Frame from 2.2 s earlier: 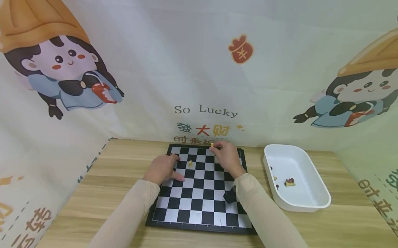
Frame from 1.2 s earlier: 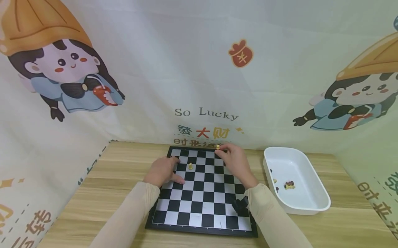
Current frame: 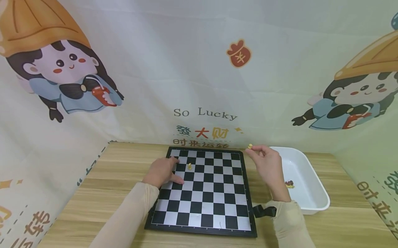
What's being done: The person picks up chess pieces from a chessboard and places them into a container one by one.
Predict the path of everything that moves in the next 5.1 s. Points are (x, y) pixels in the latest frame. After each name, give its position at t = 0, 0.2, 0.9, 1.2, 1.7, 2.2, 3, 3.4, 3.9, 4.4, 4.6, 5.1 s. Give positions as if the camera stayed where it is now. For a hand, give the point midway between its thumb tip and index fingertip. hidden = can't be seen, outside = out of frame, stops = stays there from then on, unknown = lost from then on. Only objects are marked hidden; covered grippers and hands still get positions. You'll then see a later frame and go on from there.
small yellow chess piece: (250, 147) (257, 146) (279, 149) (286, 150) (291, 151) hidden hidden hidden hidden hidden hidden hidden
right hand: (239, 148) (245, 148) (266, 148) (273, 149) (278, 149) (275, 149) (252, 150) (241, 150) (225, 153) (213, 155) (210, 155) (197, 157)

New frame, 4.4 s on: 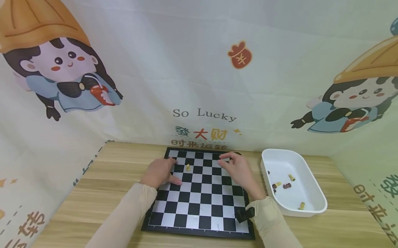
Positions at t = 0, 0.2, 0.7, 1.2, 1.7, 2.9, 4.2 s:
right hand: (212, 157) (209, 156) (196, 158) (187, 160) (184, 163) (183, 165) (185, 163)

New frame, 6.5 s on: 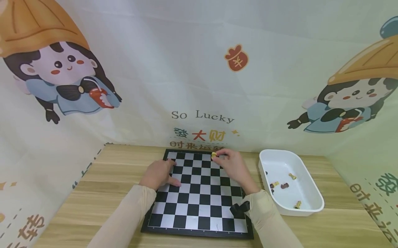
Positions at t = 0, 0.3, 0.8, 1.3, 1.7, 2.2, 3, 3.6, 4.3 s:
yellow chess piece: (214, 155) (219, 153) (230, 150) (240, 150) (250, 149) (263, 150) (283, 155) (284, 171) (284, 171)
right hand: (207, 154) (213, 153) (224, 150) (232, 150) (242, 150) (253, 150) (272, 156) (277, 157) (273, 160)

